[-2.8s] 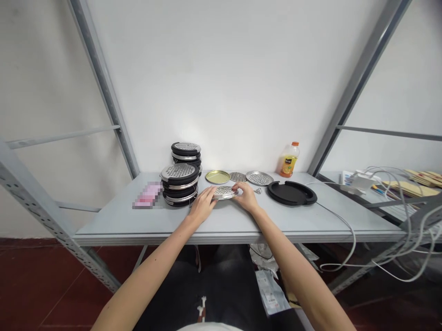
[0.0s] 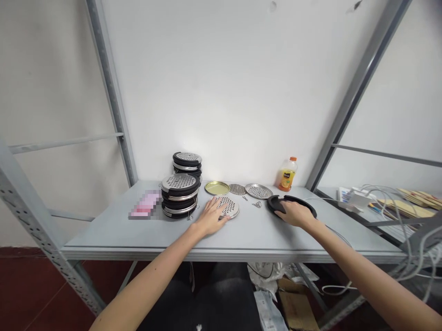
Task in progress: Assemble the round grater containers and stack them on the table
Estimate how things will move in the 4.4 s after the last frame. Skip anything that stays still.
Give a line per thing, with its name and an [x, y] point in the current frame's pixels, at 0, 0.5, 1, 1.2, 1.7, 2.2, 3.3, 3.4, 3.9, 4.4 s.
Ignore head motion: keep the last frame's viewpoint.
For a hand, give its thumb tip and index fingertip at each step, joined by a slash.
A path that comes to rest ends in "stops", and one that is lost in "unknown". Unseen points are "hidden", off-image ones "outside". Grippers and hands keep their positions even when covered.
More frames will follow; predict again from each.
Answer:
round perforated silver metal tin: [224, 208] [231, 206] [231, 206] [232, 208] [234, 212] [241, 193] [235, 203] [235, 203] [232, 202] [232, 203]
round black plastic holder: [290, 207] [287, 198] [240, 194] [226, 196] [222, 200] [231, 207] [222, 207] stops
left hand: [230, 216]/[229, 204] [255, 218]/[244, 203] [225, 214]/[227, 198] [219, 218]/[223, 206] [217, 216]/[220, 209] [222, 224]/[227, 216] [221, 208]/[221, 198] [225, 215]/[224, 201] stops
right hand: [276, 211]/[279, 208] [284, 204]/[285, 204] [243, 207]/[236, 202] [229, 214]/[221, 210] [237, 216]/[234, 203] [250, 201]/[246, 196] [248, 203]/[245, 200] [249, 203]/[247, 201] [245, 206]/[243, 199] [245, 205]/[243, 201]

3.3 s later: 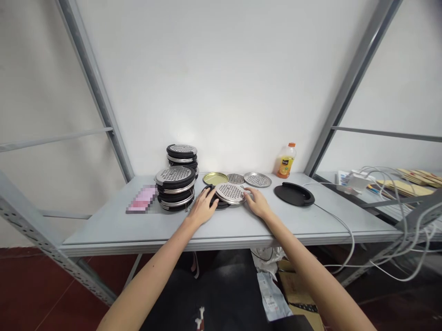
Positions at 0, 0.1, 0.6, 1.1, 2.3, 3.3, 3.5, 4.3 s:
round perforated silver metal tin: [230, 193] [231, 193] [227, 192] [227, 193] [224, 193] [223, 198] stops
round black plastic holder: [218, 198] [219, 198] [220, 199] [219, 201] [220, 202] [219, 206] stops
left hand: [217, 199]/[217, 189] [221, 205]/[221, 192] [220, 202]/[218, 194] [220, 204]/[219, 194] [220, 206]/[213, 188] [223, 213]/[215, 191] stops
right hand: [245, 193]/[242, 189] [246, 192]/[244, 190] [242, 195]/[240, 189] [242, 195]/[240, 191] [236, 192]/[235, 189] [235, 193]/[232, 191] [235, 193]/[233, 189] [230, 199]/[227, 192]

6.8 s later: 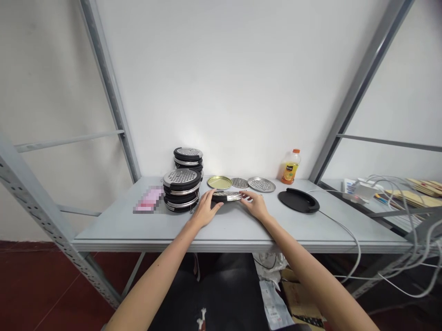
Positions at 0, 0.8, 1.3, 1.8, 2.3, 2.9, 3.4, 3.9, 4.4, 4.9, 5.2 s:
round perforated silver metal tin: [229, 195] [236, 206] [240, 214] [239, 213] [238, 213] [235, 208] stops
round black plastic holder: [222, 198] [233, 192] [230, 201] [227, 203] stops
small metal clip: [260, 198] [260, 198] [260, 198] [260, 198] [260, 198] hidden hidden [252, 200] [261, 194] [252, 194] [247, 191]
left hand: [221, 203]/[217, 189] [225, 215]/[214, 185] [229, 219]/[218, 190] [228, 218]/[219, 194] [228, 216]/[218, 198] [225, 210]/[219, 198] stops
right hand: [241, 199]/[239, 192] [248, 188]/[246, 193] [242, 192]/[239, 197] [241, 193]/[236, 199] [237, 196]/[237, 196] [242, 198]/[243, 194] [259, 199]/[257, 196] [256, 201]/[253, 197] [258, 192]/[257, 190] [253, 188]/[254, 187] [248, 187]/[247, 186]

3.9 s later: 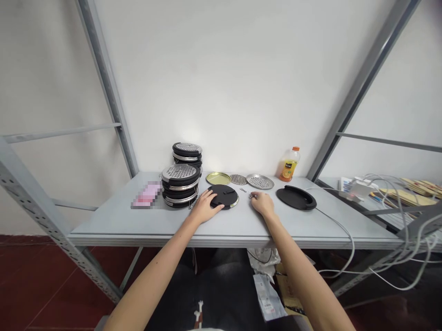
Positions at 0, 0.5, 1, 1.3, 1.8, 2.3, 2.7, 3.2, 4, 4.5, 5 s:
round black plastic holder: [223, 196] [223, 196] [223, 196] [223, 197] [228, 202] [229, 202] [228, 200] [234, 205] [224, 204] stops
small metal clip: [251, 196] [259, 190] [251, 190] [245, 187] [239, 185] [242, 183] [240, 184] [230, 187] [225, 187] stops
left hand: [223, 205]/[217, 195] [223, 205]/[218, 195] [222, 205]/[217, 194] [221, 205]/[217, 195] [224, 209]/[224, 203] [224, 209]/[225, 202] [228, 211]/[225, 201] [231, 199]/[230, 191] [226, 198]/[223, 187] stops
right hand: [254, 197]/[251, 194] [257, 188]/[255, 187] [252, 184]/[252, 183] [247, 183]/[246, 182] [237, 184]/[238, 184] [245, 179]/[241, 180] [243, 182]/[238, 181] [234, 189]/[233, 187] [226, 189]/[222, 188] stops

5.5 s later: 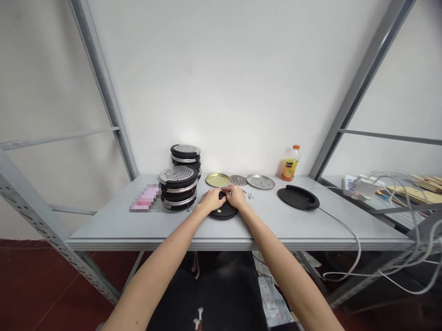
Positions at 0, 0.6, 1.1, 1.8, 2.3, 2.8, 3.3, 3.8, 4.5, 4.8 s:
round perforated silver metal tin: hidden hidden hidden hidden hidden hidden hidden [218, 195] [230, 182] [227, 182]
round black plastic holder: [223, 207] [224, 206] [224, 207] [224, 208] [224, 206] [222, 205] [221, 202] [216, 190] [220, 177] [218, 169]
left hand: [224, 197]/[222, 192] [222, 195]/[221, 193] [223, 196]/[221, 194] [224, 196]/[225, 193] [224, 193]/[223, 184] [223, 218]/[222, 200] [223, 218]/[222, 198] [207, 192]/[214, 195] [224, 192]/[218, 169] [219, 203]/[232, 193]
right hand: [227, 191]/[219, 188] [226, 192]/[218, 189] [227, 192]/[219, 191] [230, 193]/[223, 191] [230, 190]/[226, 187] [229, 191]/[226, 191] [231, 186]/[228, 187] [228, 193]/[223, 183] [235, 181]/[231, 181] [234, 180]/[229, 181]

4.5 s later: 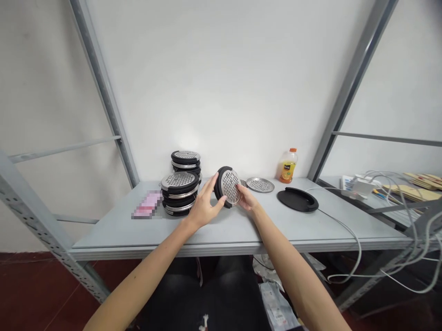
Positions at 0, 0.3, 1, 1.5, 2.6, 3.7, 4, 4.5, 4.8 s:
round perforated silver metal tin: [230, 187] [228, 187] [224, 181] [227, 186] [225, 189] [180, 168] [184, 167] [184, 173] [183, 173]
round black plastic holder: [220, 182] [218, 174] [207, 172] [212, 177] [209, 182] [174, 177] [178, 176] [178, 181] [176, 181]
left hand: [225, 196]/[219, 174] [221, 208]/[233, 197] [223, 192]/[235, 190] [234, 203]/[241, 194] [228, 205]/[236, 194] [182, 175]/[184, 167] [188, 174]/[190, 166] [185, 182]/[190, 173] [186, 182]/[190, 172]
right hand: [235, 185]/[231, 185] [234, 184]/[229, 185] [239, 180]/[232, 182] [239, 184]/[233, 183] [238, 182]/[231, 183] [245, 182]/[235, 180] stops

